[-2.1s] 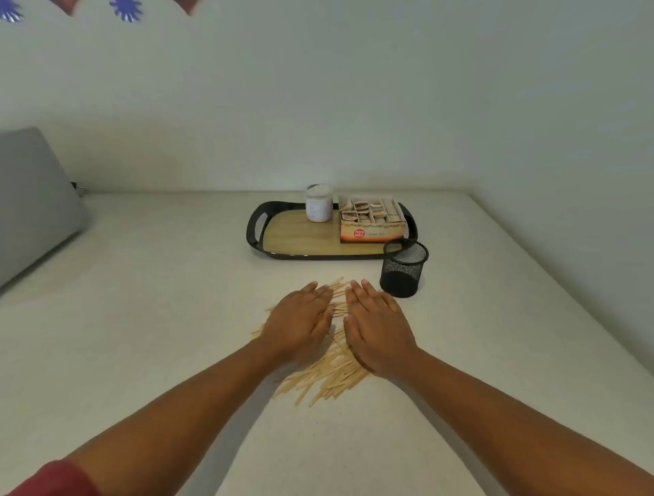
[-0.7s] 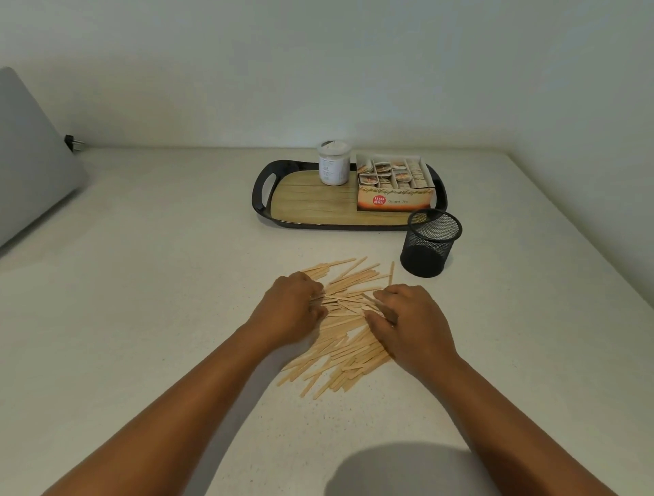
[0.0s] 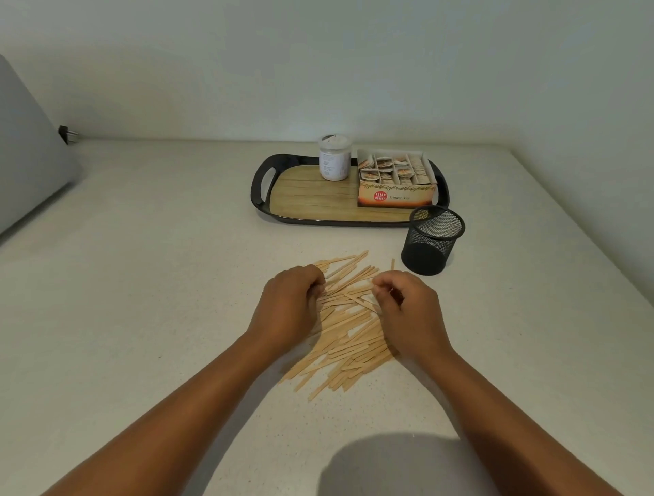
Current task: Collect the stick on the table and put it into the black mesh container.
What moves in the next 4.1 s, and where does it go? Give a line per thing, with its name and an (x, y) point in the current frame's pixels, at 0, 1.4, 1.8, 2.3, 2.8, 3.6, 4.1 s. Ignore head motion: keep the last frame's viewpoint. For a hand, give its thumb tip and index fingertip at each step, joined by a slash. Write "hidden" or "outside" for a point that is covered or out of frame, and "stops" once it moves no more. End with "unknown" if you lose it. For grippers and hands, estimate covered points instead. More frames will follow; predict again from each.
bundle of wooden stir sticks: (345, 298) (333, 288) (333, 285) (331, 301) (333, 304) (339, 283) (330, 272)
left hand: (317, 284)/(325, 291) (333, 276)/(335, 264) (337, 279)/(354, 277) (330, 320)/(317, 314) (315, 310)/(317, 320) (339, 276)/(352, 273) (328, 262)/(344, 263)
right hand: (378, 286)/(373, 281) (337, 298)/(324, 288) (337, 295)/(336, 291) (390, 319)/(396, 314) (387, 322)/(387, 319) (343, 282)/(340, 282) (349, 275)/(352, 280)

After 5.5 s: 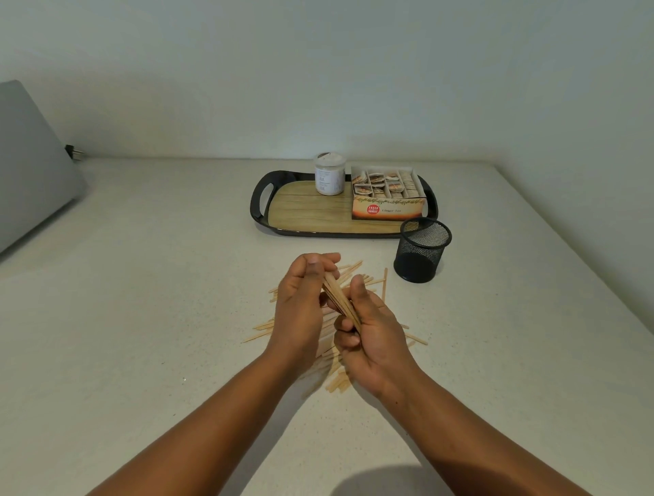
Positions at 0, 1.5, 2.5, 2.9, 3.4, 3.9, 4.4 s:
bundle of wooden stir sticks: (340, 299) (335, 284) (419, 242) (423, 239) stops
left hand: (315, 259)/(338, 270) (317, 273)/(325, 270) (416, 225)/(426, 233) (422, 218)/(433, 220) (381, 234)/(391, 231) (305, 288)/(303, 269) (302, 286)/(303, 283)
right hand: (350, 282)/(334, 293) (365, 279)/(354, 278) (344, 314)/(353, 286) stops

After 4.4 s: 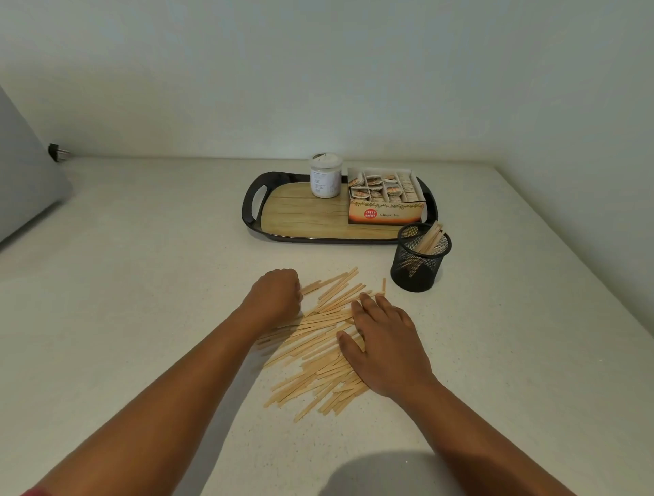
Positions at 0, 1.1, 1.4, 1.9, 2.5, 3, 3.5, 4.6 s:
bundle of wooden stir sticks: (305, 289) (345, 297) (350, 306) (351, 311) (340, 303) (339, 296) (342, 300) (323, 309)
left hand: (295, 296)/(296, 292) (315, 305)/(328, 305) (330, 310)/(350, 302) (338, 317)/(348, 323) (346, 301)/(352, 299) (348, 296)/(350, 293) (328, 283)/(342, 281) (329, 313)/(326, 318)
right hand: (341, 330)/(352, 299) (376, 301)/(386, 274) (372, 307)/(371, 292) (365, 313)/(361, 295) (361, 314)/(370, 285) (357, 314)/(351, 307) (361, 311)/(352, 309) (366, 326)/(363, 325)

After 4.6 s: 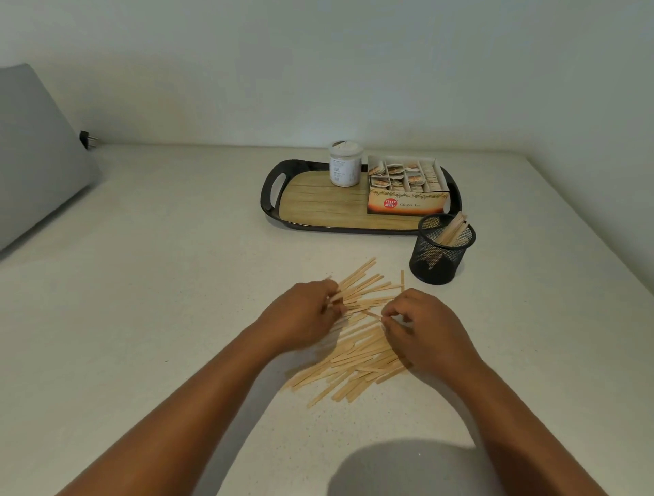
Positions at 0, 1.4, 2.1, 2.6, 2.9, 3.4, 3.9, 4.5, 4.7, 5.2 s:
bundle of wooden stir sticks: (339, 298) (352, 310) (340, 285) (360, 294) (348, 294) (374, 300) (383, 304) (367, 290) (365, 300) (367, 297)
left hand: (345, 302)/(342, 307) (352, 317)/(353, 327) (348, 266)/(360, 264) (380, 281)/(379, 284) (346, 268)/(362, 281) (376, 274)/(394, 281) (392, 274)/(396, 286) (377, 272)/(363, 252) (368, 269)/(372, 260) (371, 287)/(376, 291)
right hand: (382, 316)/(379, 316) (375, 333)/(377, 341) (368, 301)/(364, 303) (375, 300)/(373, 299) (381, 295)/(373, 296) (398, 296)/(378, 292) (397, 290)/(367, 290) (381, 304)/(372, 298) (371, 306)/(369, 302) (372, 308)/(368, 302)

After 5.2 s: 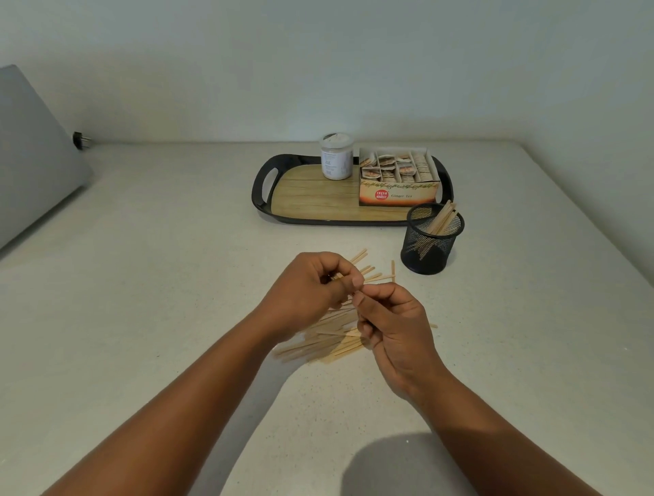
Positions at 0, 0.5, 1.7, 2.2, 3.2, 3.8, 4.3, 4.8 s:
bundle of wooden stir sticks: (355, 287) (350, 288) (436, 225) stops
bundle of wooden stir sticks: hidden hidden hidden hidden (339, 294) (343, 292) (344, 298) (344, 272)
left hand: (358, 278)/(362, 281) (345, 284)/(350, 280) (425, 206)/(437, 217) (434, 197)/(441, 186) (325, 309)/(314, 281) (319, 295)/(327, 296) (322, 300)/(334, 301) (302, 279)/(321, 287)
right hand: (357, 298)/(355, 292) (362, 290)/(365, 280) (338, 312)/(361, 276) (339, 313)/(358, 279) (353, 310)/(359, 290) (367, 304)/(370, 281) (368, 313)/(360, 298) (386, 296)/(381, 276)

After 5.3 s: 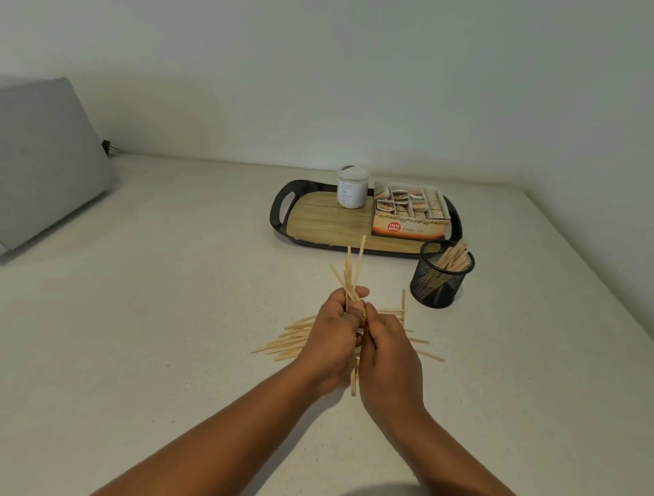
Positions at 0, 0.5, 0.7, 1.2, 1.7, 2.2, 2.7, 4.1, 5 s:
bundle of wooden stir sticks: (355, 307) (334, 293) (338, 292) (367, 311) (373, 314) (366, 313) (367, 310) (368, 314) (327, 263)
left hand: (357, 300)/(373, 291) (326, 279)/(341, 275) (330, 277)/(343, 268) (366, 299)/(381, 299) (376, 300)/(388, 303) (370, 315)/(382, 248) (377, 316)/(370, 242) (367, 305)/(381, 299) (330, 256)/(340, 260)
right hand: (362, 327)/(361, 305) (350, 334)/(365, 297) (347, 336)/(356, 302) (353, 331)/(358, 313) (367, 325)/(352, 317) (360, 332)/(351, 325) (366, 331)/(359, 323) (365, 326)/(354, 324) (366, 331)/(375, 304)

